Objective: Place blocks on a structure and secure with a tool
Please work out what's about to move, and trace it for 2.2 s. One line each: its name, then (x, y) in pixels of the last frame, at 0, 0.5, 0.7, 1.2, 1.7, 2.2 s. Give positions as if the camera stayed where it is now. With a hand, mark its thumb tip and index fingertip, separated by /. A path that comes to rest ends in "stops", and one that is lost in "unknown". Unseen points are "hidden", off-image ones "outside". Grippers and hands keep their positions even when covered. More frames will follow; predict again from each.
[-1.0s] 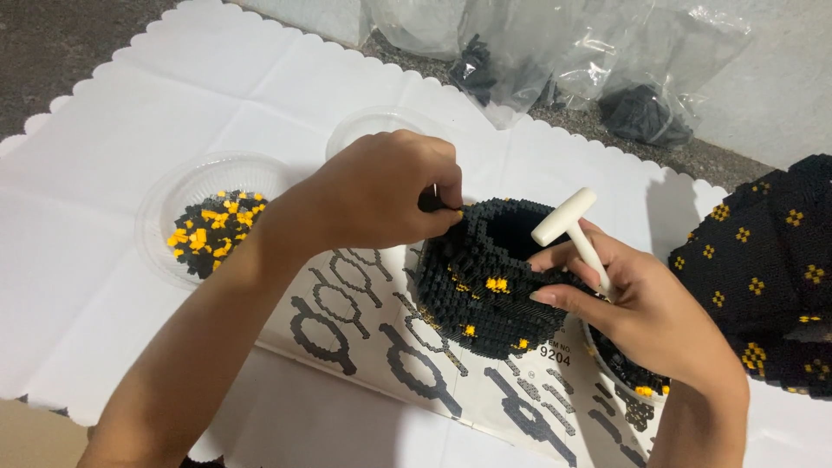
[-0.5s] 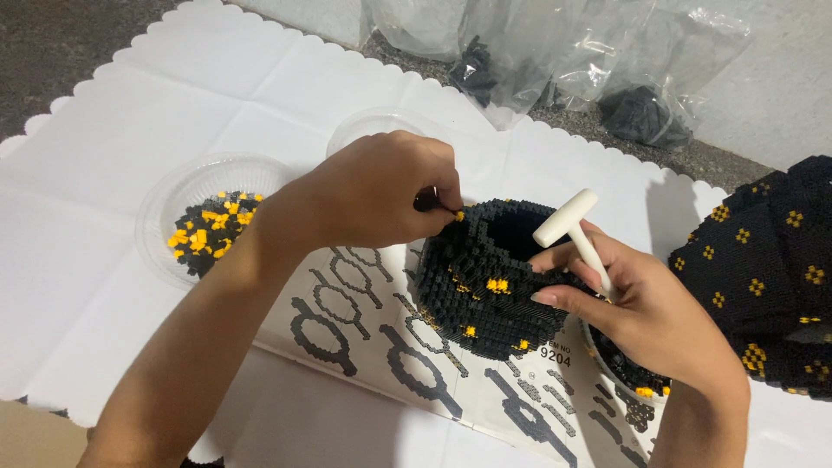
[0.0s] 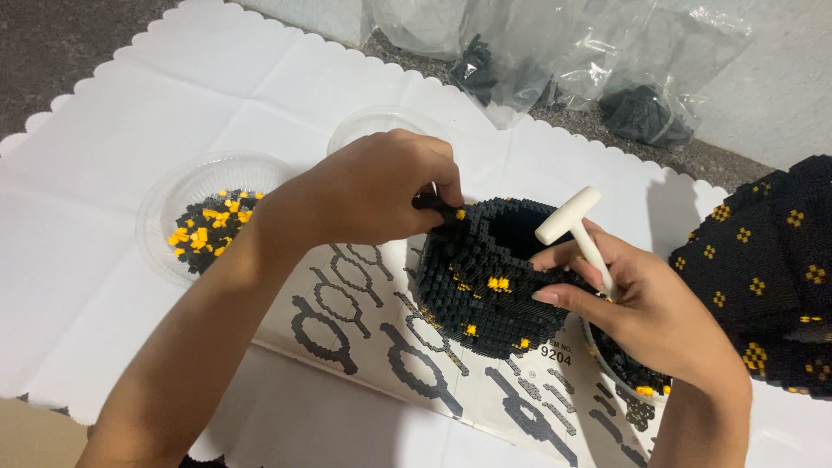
small white plastic hammer: (576, 227) (765, 184) (700, 194) (665, 210) (660, 206) (660, 205)
left hand: (439, 218)/(447, 212) (433, 222)/(446, 212) (438, 222)/(446, 211) (441, 225)/(450, 208) (478, 239)/(488, 226) (478, 239)/(474, 227)
right hand: (543, 294)/(534, 268) (666, 246)/(734, 257) (632, 265)/(640, 252) (623, 292)/(687, 274) (607, 285)/(683, 268) (605, 286)/(677, 273)

